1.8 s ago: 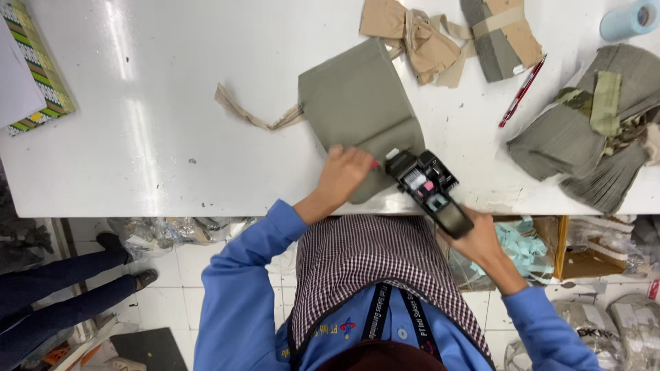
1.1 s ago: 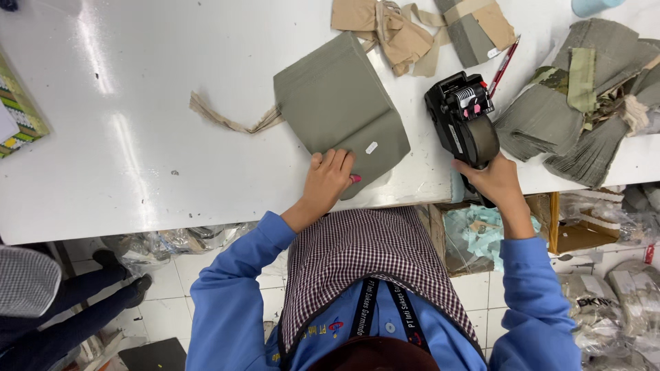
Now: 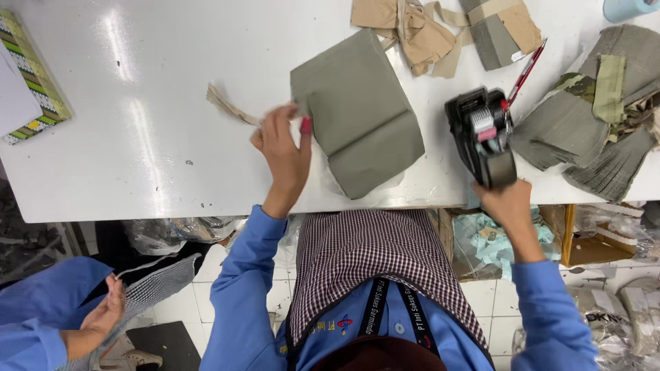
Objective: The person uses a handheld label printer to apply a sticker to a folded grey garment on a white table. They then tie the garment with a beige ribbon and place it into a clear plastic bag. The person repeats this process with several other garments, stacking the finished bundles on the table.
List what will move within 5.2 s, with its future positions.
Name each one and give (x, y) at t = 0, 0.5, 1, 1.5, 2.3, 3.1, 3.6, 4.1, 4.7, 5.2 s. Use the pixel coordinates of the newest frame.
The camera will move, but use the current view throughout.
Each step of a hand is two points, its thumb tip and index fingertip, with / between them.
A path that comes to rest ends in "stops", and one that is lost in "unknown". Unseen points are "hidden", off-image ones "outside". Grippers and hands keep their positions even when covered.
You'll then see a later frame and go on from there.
black handheld label gun: (483, 139) (420, 184) (433, 190) (432, 183) (433, 185) (426, 179) (421, 177) (437, 185) (433, 187) (437, 184)
left hand: (307, 124)/(298, 112) (357, 180)/(361, 167) (360, 163)/(359, 163) (365, 165)/(363, 168) (352, 143)/(346, 143) (362, 161)/(360, 165) (367, 168)/(364, 161) (359, 158)/(358, 157) (336, 141)/(337, 127) (352, 151)/(350, 143)
right hand: (472, 190)/(483, 189) (429, 221)/(438, 204) (444, 225)/(454, 212) (446, 223)/(455, 207) (445, 225)/(455, 209) (448, 220)/(454, 204) (447, 215)/(447, 197) (462, 220)/(464, 201) (453, 218)/(458, 199) (463, 223)/(462, 202)

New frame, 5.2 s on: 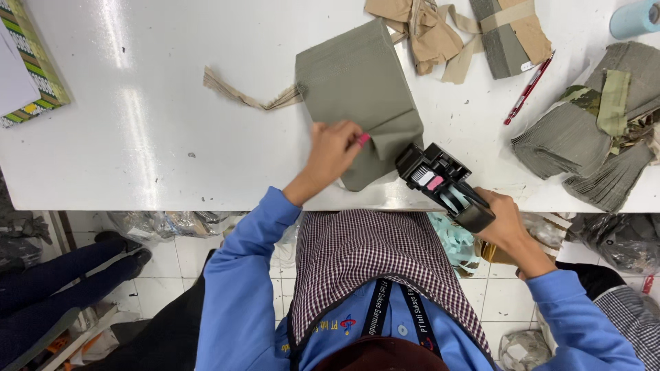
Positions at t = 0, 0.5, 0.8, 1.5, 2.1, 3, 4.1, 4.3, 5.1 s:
black handheld label gun: (443, 184) (447, 182) (443, 178) (439, 176) (450, 177) (428, 164) (490, 139) stops
stack of grey fabric panels with white backing paper: (359, 100) (360, 98) (360, 100) (359, 97) (358, 96) (356, 95) (355, 88) (354, 86) (350, 91)
left hand: (363, 147)/(361, 139) (370, 154)/(366, 162) (339, 129)/(340, 114) (310, 108)/(302, 101) (326, 113)/(327, 99) (366, 159)/(364, 162) (356, 146)/(363, 151) (367, 136)/(366, 131) (356, 93)/(339, 53)
right hand: (468, 225)/(468, 203) (476, 223)/(473, 202) (464, 210)/(465, 186) (462, 215)/(461, 190) (478, 218)/(476, 198) (457, 205)/(456, 181) (504, 162)/(522, 151) (390, 159)/(417, 93) (382, 93)/(406, 72)

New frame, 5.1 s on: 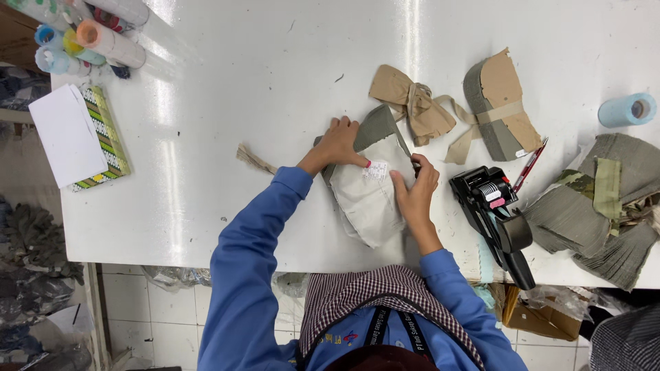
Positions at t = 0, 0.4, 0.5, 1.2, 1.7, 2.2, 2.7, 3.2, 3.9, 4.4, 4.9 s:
stack of grey fabric panels with white backing paper: (366, 170) (378, 195) (370, 199) (374, 203) (387, 209) (372, 202) (370, 228) (345, 217) (343, 219) (343, 219) (350, 211)
brown paper cover sheet: (412, 103) (412, 103) (412, 103) (412, 103) (412, 103) (412, 103) (412, 103) (412, 103) (317, 136) (346, 198) (353, 198)
left hand: (372, 173)/(357, 138) (378, 190)/(374, 175) (370, 171)/(383, 166) (357, 214)/(351, 187) (381, 220)/(362, 194) (366, 202)/(334, 197) (375, 227)/(332, 197) (319, 212)/(317, 219) (313, 155)/(293, 129) (312, 206)/(315, 218) (331, 214)/(309, 208)
right hand: (394, 176)/(415, 159) (396, 206)/(416, 160) (397, 214)/(410, 174) (380, 222)/(366, 215) (511, 327)/(517, 325) (489, 332)/(486, 331) (441, 214)/(403, 236) (367, 226)/(387, 210) (358, 157)/(358, 157) (382, 179)/(384, 179) (330, 243)/(341, 218)

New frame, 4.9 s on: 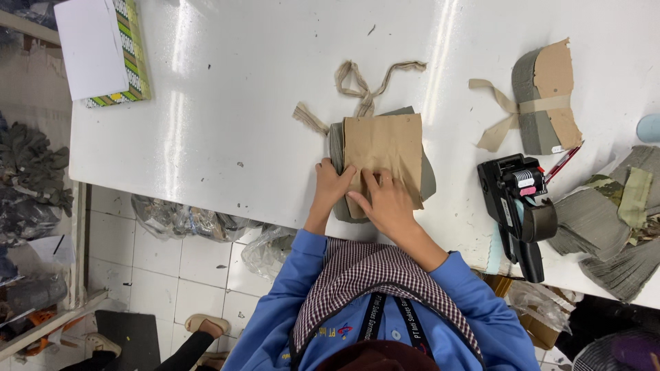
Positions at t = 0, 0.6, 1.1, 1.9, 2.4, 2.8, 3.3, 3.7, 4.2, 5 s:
stack of grey fabric panels with white backing paper: (381, 167) (410, 158) (426, 168) (498, 148) (366, 135) (377, 137) (373, 139) (384, 139) (406, 132) (405, 133)
brown paper cover sheet: (384, 157) (442, 137) (457, 141) (571, 134) (393, 113) (405, 151) (402, 164) (406, 164) (425, 141) (416, 148)
beige ribbon: (362, 95) (362, 95) (362, 95) (412, 144) (325, 155) (413, 118) (400, 115) (382, 145) (387, 140) (385, 119)
left hand: (355, 171)/(331, 165) (391, 166)/(376, 149) (435, 167)/(407, 156) (361, 153)/(358, 147) (307, 179)/(304, 175) (390, 136)/(407, 121) (394, 143)/(392, 137) (394, 137)/(392, 142) (401, 140)/(415, 136) (419, 112)/(419, 115)
right hand: (353, 197)/(367, 175) (408, 176)/(425, 160) (416, 184)/(462, 145) (502, 179)/(511, 138) (351, 142)/(397, 113) (417, 141)/(420, 133) (419, 121)/(396, 94) (391, 146)/(400, 145) (430, 122)/(425, 117) (416, 127)/(418, 120)

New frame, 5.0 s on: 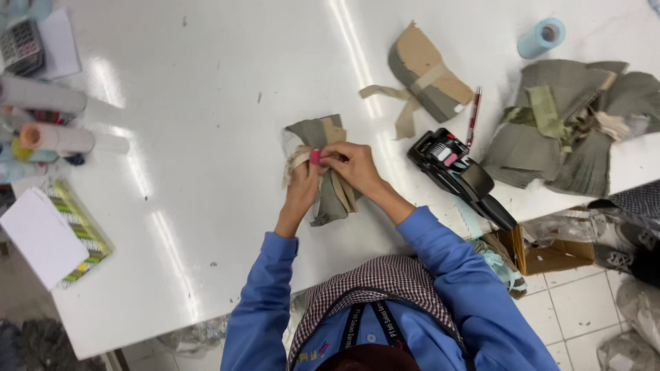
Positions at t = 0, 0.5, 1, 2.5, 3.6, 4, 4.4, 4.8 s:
stack of grey fabric panels with white backing paper: (321, 170) (323, 168) (322, 168) (242, 146) stops
brown paper cover sheet: (339, 175) (341, 174) (338, 168) (244, 128) stops
beige ribbon: (309, 158) (316, 159) (221, 108) stops
small tied grey bundle with curved brown cover: (429, 75) (429, 75) (429, 75) (426, 78) (381, 74) stops
fanned grey fabric bundle with beige tie: (608, 129) (608, 129) (608, 129) (643, 128) (563, 242) stops
open clear plastic bag of grey fabric: hidden hidden hidden hidden (304, 314) (299, 308) (306, 283) (327, 283)
left hand: (313, 154)/(319, 153) (319, 182)/(323, 177) (340, 217)/(351, 195) (419, 110)/(422, 77) (309, 337)/(292, 334) (259, 337)/(259, 329) (283, 346)/(291, 341) (293, 354)/(302, 358)
right hand: (322, 164)/(320, 158) (334, 171)/(329, 162) (555, 132)/(586, 112) (626, 202)/(645, 152) (386, 329)/(375, 315) (296, 342)/(287, 345) (304, 287)/(305, 286) (311, 264)/(303, 255)

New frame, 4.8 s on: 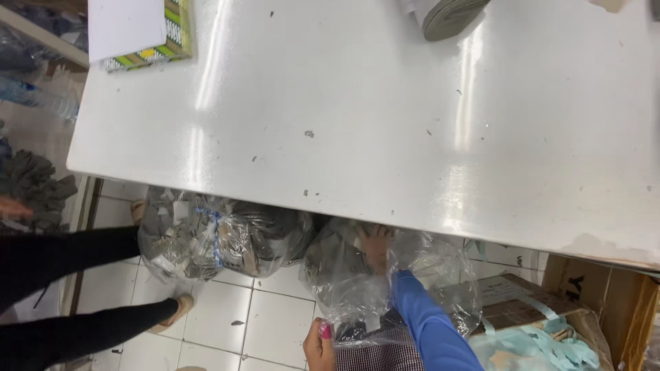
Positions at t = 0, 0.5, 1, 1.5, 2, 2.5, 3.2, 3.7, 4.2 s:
open clear plastic bag of grey fabric: (376, 273) (366, 290) (425, 289) (425, 289) (425, 289) (425, 289) (425, 289) (365, 272) (355, 268)
large tied fabric bundle with white paper cover: hidden (384, 304) outside outside outside hidden hidden hidden hidden
ruffled bunch of small grey fabric pieces: hidden hidden outside outside (657, 120) (626, 108) outside hidden hidden
left hand: (324, 330)/(330, 342) (303, 274)/(309, 283) (474, 247)/(475, 222) outside/(586, 100) outside/(610, 104) outside/(619, 119) (414, 274)/(410, 260) (321, 347)/(314, 302) outside/(329, 337)
right hand: (363, 243)/(358, 229) (423, 359)/(395, 291) outside outside outside unknown

